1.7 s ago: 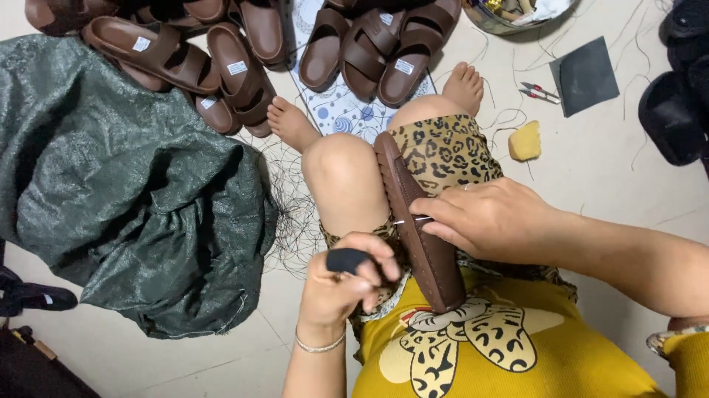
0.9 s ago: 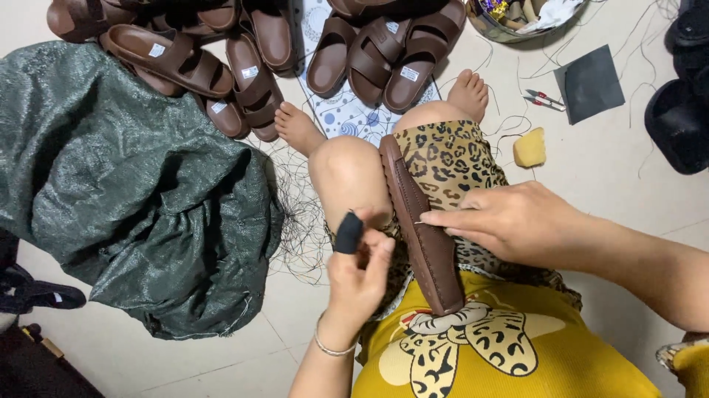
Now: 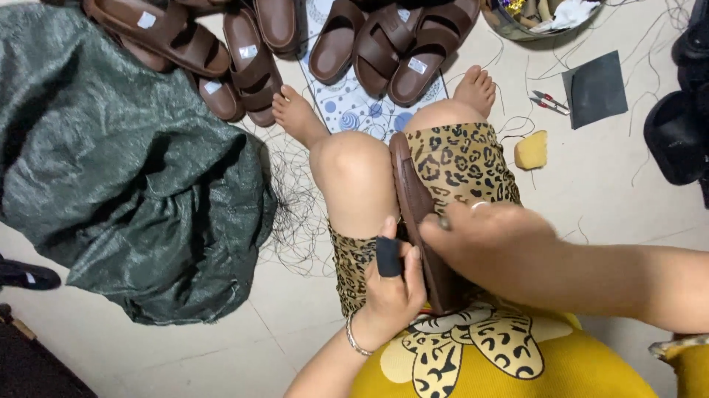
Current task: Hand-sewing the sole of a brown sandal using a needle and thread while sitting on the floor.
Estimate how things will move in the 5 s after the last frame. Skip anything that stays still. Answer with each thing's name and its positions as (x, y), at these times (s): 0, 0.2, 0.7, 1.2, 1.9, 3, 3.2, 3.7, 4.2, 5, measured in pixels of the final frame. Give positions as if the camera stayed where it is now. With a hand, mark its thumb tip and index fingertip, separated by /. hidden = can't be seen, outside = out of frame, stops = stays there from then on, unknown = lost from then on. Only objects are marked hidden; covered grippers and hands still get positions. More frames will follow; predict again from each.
brown sandal: (419, 221) (417, 224) (423, 229) (424, 229) (421, 225) (425, 226) (425, 226) (421, 225) (424, 227) (406, 208)
sewing awl: (441, 222) (425, 224) (433, 224) (440, 224) (423, 221) (441, 222) (439, 221) (420, 222) (487, 219) (424, 217)
left hand: (411, 250)/(391, 219) (408, 251)/(382, 217) (372, 238)/(343, 199) (410, 250)/(399, 235) (407, 289)/(408, 266) (396, 242)/(384, 215) (413, 247)/(400, 217) (392, 235)/(386, 216) (373, 239)/(350, 207) (455, 281)/(412, 276)
right hand: (451, 224)/(448, 225) (429, 230)/(436, 219) (595, 165)/(570, 132) (475, 231)/(435, 217) (432, 228)/(429, 211) (465, 232)/(438, 217) (480, 235)/(435, 214) (424, 225)/(432, 216) (483, 242)/(465, 224) (432, 219)/(435, 210)

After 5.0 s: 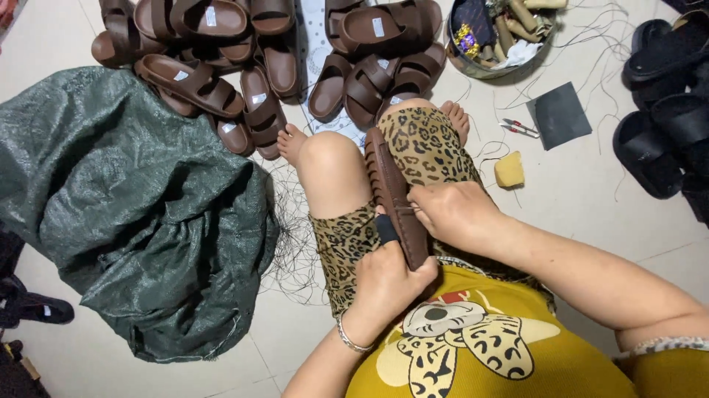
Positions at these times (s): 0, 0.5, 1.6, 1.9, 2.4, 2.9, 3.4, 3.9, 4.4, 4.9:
brown sandal: (397, 200) (399, 220) (408, 210) (408, 210) (408, 217) (408, 220) (404, 213) stops
sewing awl: (412, 208) (414, 221) (446, 208) (457, 204) (434, 212) (441, 221) (427, 217) (411, 212) (465, 213) (477, 204)
dark sewing thread: hidden hidden (346, 194) hidden hidden hidden hidden (381, 214) (422, 195) (426, 199)
left hand: (443, 263)/(405, 265) (426, 282)/(400, 289) (272, 139)/(287, 151) (378, 213)/(359, 172) (402, 241)/(383, 172) (406, 238)/(382, 174) (402, 235)/(375, 168) (380, 225)/(381, 212) (372, 216)/(362, 185) (373, 221)/(368, 195)
right hand: (420, 208)/(422, 201) (421, 222)/(421, 215) (465, 176)/(461, 189) (467, 225)/(423, 203) (450, 234)/(416, 212) (470, 245)/(422, 213) (417, 209)/(405, 196) (421, 221)/(408, 189) (448, 231)/(444, 239) (461, 223)/(471, 232)

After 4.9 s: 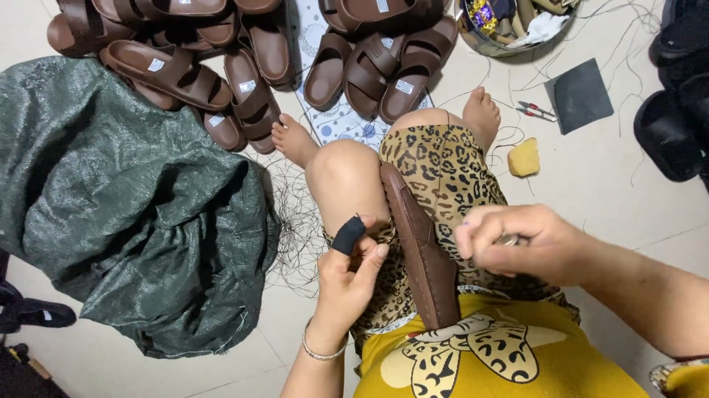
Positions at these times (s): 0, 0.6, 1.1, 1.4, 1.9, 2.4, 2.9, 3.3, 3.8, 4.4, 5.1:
sewing awl: (501, 240) (481, 254) (437, 234) (448, 247) (467, 273) (461, 254) (455, 237) (461, 237) (438, 234) (490, 236) (702, 99)
dark sewing thread: (441, 229) (438, 232) (390, 232) (352, 237) hidden hidden hidden hidden hidden (434, 227) (358, 238)
left hand: (383, 250)/(375, 222) (389, 250)/(383, 222) (387, 251)/(384, 227) (269, 243)/(260, 225) (410, 259)/(393, 219) (387, 302)/(395, 308) (417, 274)/(390, 197) (425, 267)/(395, 195) (387, 288)/(396, 267) (372, 244)/(359, 213) (267, 239)/(248, 216)
right hand: (483, 263)/(494, 272) (452, 268)/(456, 268) (454, 214)/(434, 193) (687, 37)/(688, 9) (465, 271)/(465, 271) (511, 165)/(508, 174) (474, 258)/(430, 239) (488, 268)/(439, 234) (435, 242)/(424, 215) (476, 258)/(467, 257) (666, 82)/(662, 78)

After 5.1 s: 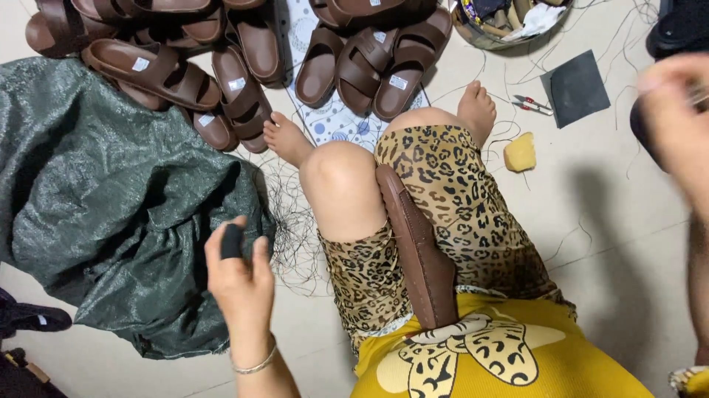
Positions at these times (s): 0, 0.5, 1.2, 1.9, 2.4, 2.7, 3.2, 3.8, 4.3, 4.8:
sewing awl: (692, 99) (458, 227) (423, 236) (524, 211) (458, 227) (510, 184) (595, 115) (514, 181) (453, 230) (453, 232)
dark sewing thread: (352, 242) (375, 247) (410, 236) (447, 224) (350, 238) (355, 252) (394, 259) (349, 210) hidden hidden
left hand: (260, 244)/(240, 221) (353, 255)/(349, 252) (417, 267)/(383, 198) (379, 250)/(377, 225) (430, 284)/(426, 286) (436, 297)/(434, 287) (383, 298)/(393, 307) (237, 142)/(266, 136) (390, 255)/(360, 195) (416, 256)/(384, 187)
right hand: (657, 83)/(653, 79) (469, 243)/(434, 227) (428, 250)/(428, 247) (547, 215)/(555, 200) (450, 225)/(458, 241) (447, 265)/(424, 267) (599, 115)/(584, 97) (457, 225)/(468, 242) (475, 257)/(428, 240) (486, 262)/(428, 226)

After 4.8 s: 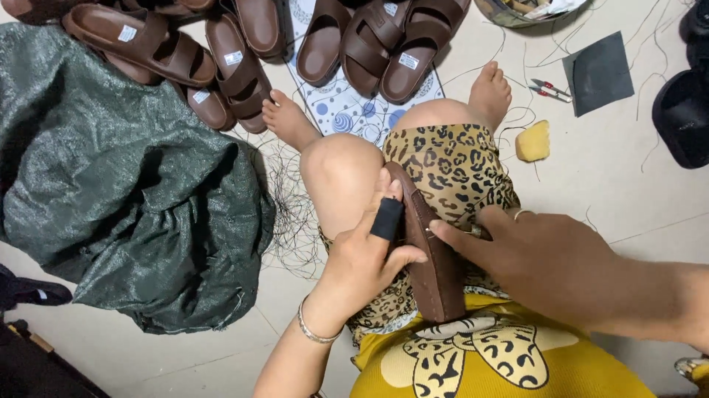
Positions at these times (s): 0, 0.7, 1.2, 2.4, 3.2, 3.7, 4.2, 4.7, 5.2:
sewing awl: (468, 230) (442, 229) (446, 225) (530, 214) (485, 232) (480, 250) (476, 264) (480, 243) (485, 218)
dark sewing thread: hidden hidden hidden (371, 236) (363, 229) (355, 229) (370, 236) (401, 249) (386, 233)
left hand: (427, 256)/(398, 182) (399, 259)/(391, 224) (425, 263)/(392, 183) (325, 245)/(324, 241) (432, 276)/(428, 266) (297, 232)/(300, 234) (433, 305)/(444, 282) (412, 295)/(383, 313) (388, 253)/(364, 210)
right hand: (500, 263)/(441, 223) (462, 238)/(429, 213) (480, 238)/(425, 216) (526, 245)/(490, 205) (477, 252)/(479, 260) (623, 77)/(617, 86) (480, 271)/(474, 258) (485, 193)/(502, 226) (495, 236)/(449, 220)

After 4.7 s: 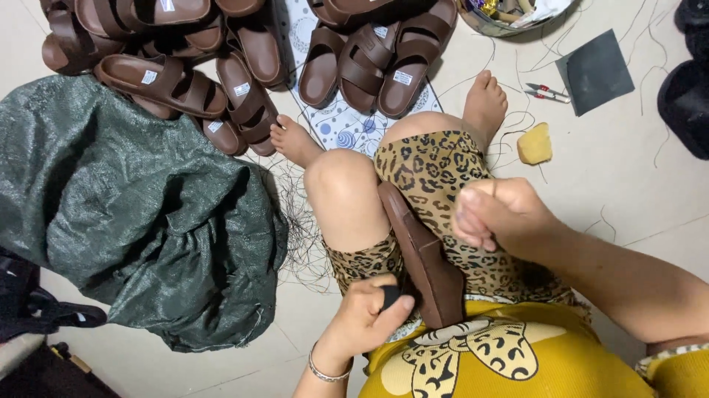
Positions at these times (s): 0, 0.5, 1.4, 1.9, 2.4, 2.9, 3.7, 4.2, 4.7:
sewing awl: (468, 247) (469, 222) (403, 239) (425, 232) (433, 230) (495, 250) (471, 188) (449, 217) (470, 229)
dark sewing thread: (393, 256) (377, 242) (350, 217) (391, 239) (406, 236) (421, 233) hidden hidden (347, 241)
left hand: (408, 301)/(381, 320) (379, 260)/(353, 221) (421, 262)/(389, 200) (406, 273)/(391, 247) (409, 257)/(411, 233) (373, 242)/(360, 213) (375, 259)/(381, 234) (424, 267)/(415, 220) (400, 271)/(376, 292)
right hand: (468, 198)/(486, 229) (483, 239)/(433, 226) (413, 244)/(405, 228) (433, 238)/(427, 219) (444, 234)/(425, 212) (476, 274)/(489, 287) (473, 201)/(460, 175) (448, 226)/(418, 176) (448, 235)/(448, 254)

